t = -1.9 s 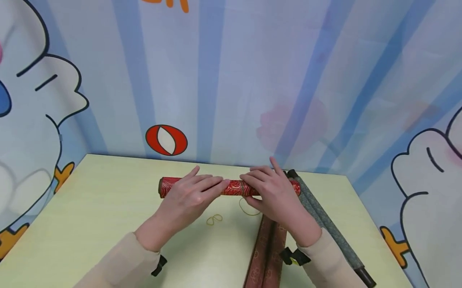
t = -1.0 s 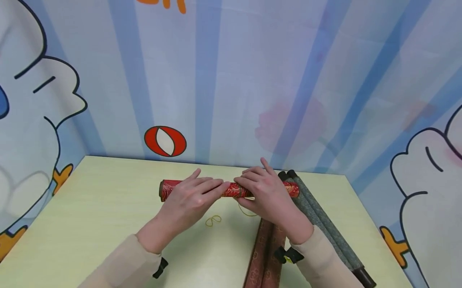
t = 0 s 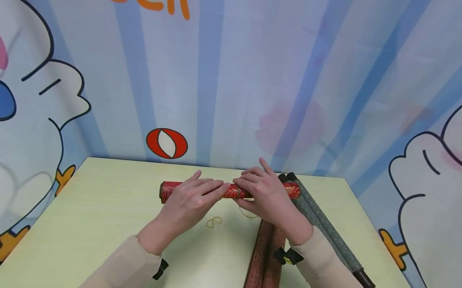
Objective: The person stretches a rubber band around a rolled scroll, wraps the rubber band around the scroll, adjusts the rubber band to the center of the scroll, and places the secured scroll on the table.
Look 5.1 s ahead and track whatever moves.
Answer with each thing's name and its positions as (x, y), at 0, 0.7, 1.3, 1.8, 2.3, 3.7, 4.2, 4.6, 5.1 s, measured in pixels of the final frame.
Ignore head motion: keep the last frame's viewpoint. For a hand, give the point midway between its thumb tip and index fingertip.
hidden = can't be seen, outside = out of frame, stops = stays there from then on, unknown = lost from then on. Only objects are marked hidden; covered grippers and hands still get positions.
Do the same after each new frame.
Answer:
red patterned scroll: (230, 191) (230, 191) (218, 188) (198, 188) (172, 186) (155, 173) (154, 179) stops
left hand: (224, 189) (223, 190) (213, 187) (194, 186) (174, 184) (156, 171) (157, 178) (169, 181) (200, 199)
right hand: (234, 187) (230, 189) (238, 186) (243, 192) (240, 208) (249, 221) (253, 218) (252, 219) (251, 222)

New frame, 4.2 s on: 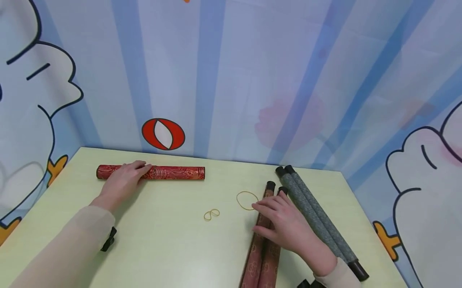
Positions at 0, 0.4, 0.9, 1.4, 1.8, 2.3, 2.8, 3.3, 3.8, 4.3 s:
yellow rubber band: (212, 214) (212, 214) (212, 214) (212, 214) (217, 212) (216, 213) (215, 213) (223, 207) (230, 209) (234, 210)
left hand: (154, 170) (166, 174) (198, 192) (214, 206) (215, 208) (211, 208) (211, 207) (221, 202) (230, 201) (233, 202)
right hand: (251, 211) (250, 213) (250, 215) (252, 219) (254, 221) (254, 222) (251, 220) (241, 206) stops

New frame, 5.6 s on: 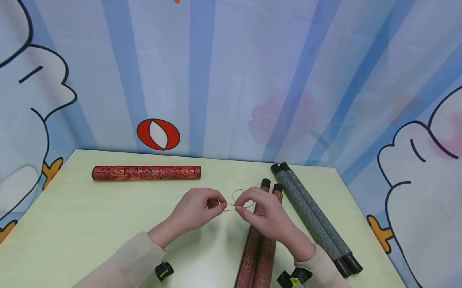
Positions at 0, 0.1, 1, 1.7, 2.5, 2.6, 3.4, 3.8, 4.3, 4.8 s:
yellow rubber band: (230, 207) (230, 206) (235, 193) (232, 191) (224, 186) (225, 187) (225, 190) (223, 190) (217, 183) (214, 181)
left hand: (225, 201) (226, 201) (227, 189) (230, 180) (228, 179) (230, 181) (226, 181) (224, 171) (225, 175) (224, 177)
right hand: (235, 202) (235, 202) (242, 192) (237, 191) (237, 190) (235, 189) (231, 195) (226, 199) (234, 199) (256, 215)

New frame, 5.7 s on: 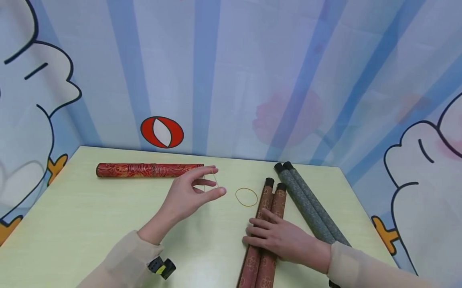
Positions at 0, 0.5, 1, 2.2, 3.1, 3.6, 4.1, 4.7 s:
brown double-rod scroll: (263, 238) (262, 237) (259, 229) (268, 182) (265, 182) (265, 184) (265, 187) (267, 189)
yellow rubber band: (211, 181) (209, 181) (205, 179) (202, 179) (212, 181) (215, 183) (217, 186) (223, 192)
left hand: (222, 176) (220, 175) (216, 174) (214, 175) (218, 175) (220, 177) (222, 182) (222, 188)
right hand: (255, 233) (257, 235) (254, 226) (260, 179) (255, 179) (254, 181) (252, 183) (252, 185)

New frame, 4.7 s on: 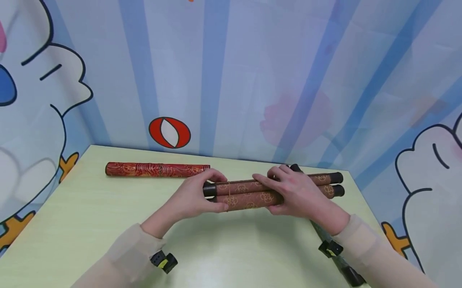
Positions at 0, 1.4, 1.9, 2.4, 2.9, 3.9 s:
brown double-rod scroll: (273, 191) (268, 180) (268, 177) (266, 176) (268, 176) (266, 172)
yellow rubber band: (229, 193) (228, 170) stops
left hand: (228, 189) (223, 173) (224, 172) (222, 168) (223, 167) (229, 177)
right hand: (258, 187) (256, 176) (253, 174) (252, 173) (252, 172) (252, 169)

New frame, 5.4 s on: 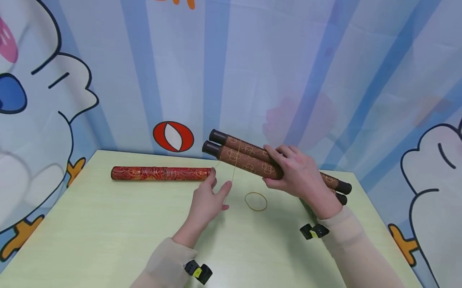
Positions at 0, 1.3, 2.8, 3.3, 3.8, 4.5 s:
brown double-rod scroll: (276, 168) (276, 168) (267, 171) (264, 172) (260, 175) (263, 180)
yellow rubber band: (232, 166) (230, 156) (219, 167) (220, 171) (219, 175) (219, 183)
left hand: (222, 173) (222, 167) (215, 166) (216, 171) (216, 176) (220, 182)
right hand: (261, 162) (260, 164) (254, 167) (253, 170) (249, 173) (249, 177)

